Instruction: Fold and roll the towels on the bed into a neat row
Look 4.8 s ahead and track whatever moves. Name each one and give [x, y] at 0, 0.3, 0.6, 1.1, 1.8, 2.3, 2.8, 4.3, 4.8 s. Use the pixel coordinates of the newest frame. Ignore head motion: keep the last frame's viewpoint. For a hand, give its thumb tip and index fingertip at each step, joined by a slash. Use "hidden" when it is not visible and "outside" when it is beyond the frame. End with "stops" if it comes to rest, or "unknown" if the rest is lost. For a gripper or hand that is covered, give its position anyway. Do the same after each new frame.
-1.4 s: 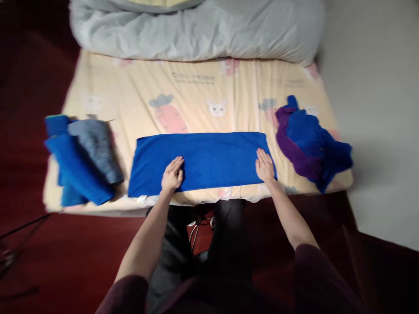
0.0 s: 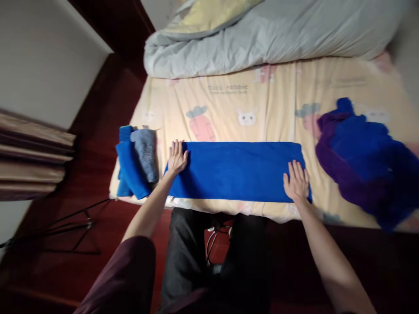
left hand: [189, 153]/[183, 143] [185, 169]/[182, 158] [184, 169]/[181, 157] [185, 169]/[181, 157] [184, 169]/[180, 157] [184, 169]/[181, 157] [183, 168]/[181, 156] [181, 164]/[176, 154] [189, 229]/[185, 213]
right hand: [287, 175]/[291, 162] [287, 176]/[291, 162] [294, 163]/[295, 156] [296, 142]/[292, 142] [289, 148]/[300, 139] [295, 181]/[303, 167] [292, 189]/[298, 174] [291, 188]/[298, 174] [268, 224]/[270, 208]

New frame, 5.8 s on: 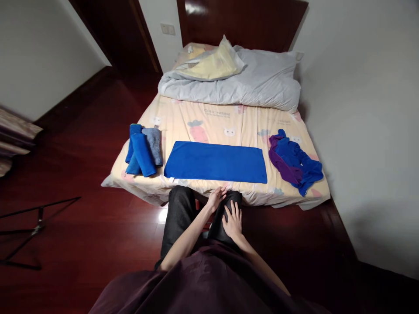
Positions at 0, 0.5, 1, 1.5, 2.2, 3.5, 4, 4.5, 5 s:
blue microfiber towel: [217, 161] [217, 161] [217, 162] [217, 162] [216, 157] [226, 148] [232, 173] [219, 164] [212, 130]
left hand: [221, 189]/[222, 188] [219, 180]/[221, 177] [219, 179]/[221, 176] [219, 180]/[221, 178] [215, 180]/[216, 181] [182, 111]/[180, 111] [187, 145]/[183, 145] [186, 133]/[181, 135] [181, 129]/[180, 131]
right hand: [225, 216]/[224, 206] [228, 186]/[227, 189] [221, 145]/[219, 145] [221, 142]/[220, 144] [223, 131]/[222, 131] [281, 136]/[280, 129] [281, 168]/[283, 160] [259, 149]/[264, 145] [241, 142]/[248, 137]

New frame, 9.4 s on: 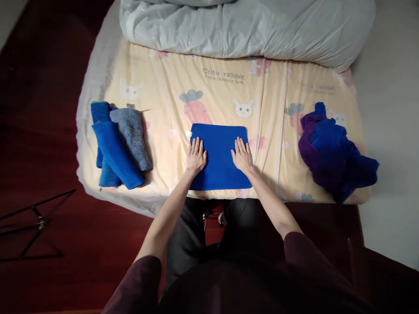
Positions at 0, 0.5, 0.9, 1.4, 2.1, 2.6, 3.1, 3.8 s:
left hand: [209, 153]/[206, 141] [209, 171]/[206, 157] [206, 176]/[203, 162] [197, 198]/[191, 182] [191, 193]/[194, 183] [188, 195]/[192, 190] [186, 197]/[194, 191] [185, 191]/[190, 186]
right hand: [231, 151]/[234, 140] [227, 166]/[231, 154] [231, 174]/[237, 160] [245, 194]/[252, 182] [251, 195]/[249, 187] [250, 197]/[246, 190] [250, 198]/[243, 191] [251, 191]/[247, 187]

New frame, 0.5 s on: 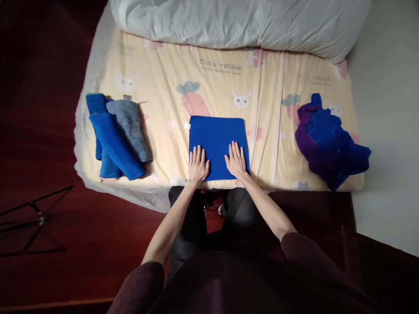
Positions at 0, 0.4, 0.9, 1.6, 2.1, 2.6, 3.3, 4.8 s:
left hand: [209, 161]/[205, 148] [206, 166]/[202, 153] [197, 187]/[192, 173] [191, 183]/[194, 174] [189, 185]/[193, 180] [187, 187]/[194, 181] [186, 181]/[190, 177] [187, 180]/[188, 174]
right hand: [226, 157]/[229, 145] [230, 164]/[236, 150] [244, 182]/[250, 171] [250, 184]/[248, 176] [249, 186]/[245, 179] [248, 187]/[242, 180] [250, 180]/[246, 176] [248, 177]/[246, 177]

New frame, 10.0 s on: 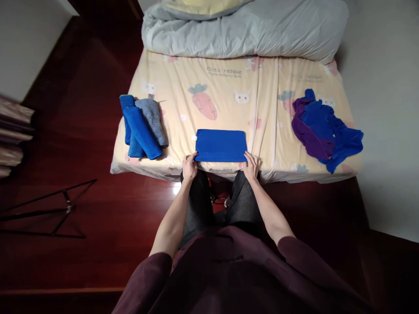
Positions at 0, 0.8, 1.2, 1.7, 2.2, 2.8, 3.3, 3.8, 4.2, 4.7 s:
blue microfiber towel: [221, 146] [221, 146] [220, 150] [220, 152] [220, 152] [220, 152] [220, 151] [220, 150] [220, 151] [219, 155]
left hand: [194, 163]/[199, 153] [193, 158]/[195, 153] [192, 156]/[191, 151] [192, 157]/[195, 154] [192, 158]/[196, 155] [194, 160]/[198, 154] [197, 162]/[201, 154] [196, 163]/[201, 152] [194, 163]/[200, 153] [194, 163]/[196, 155]

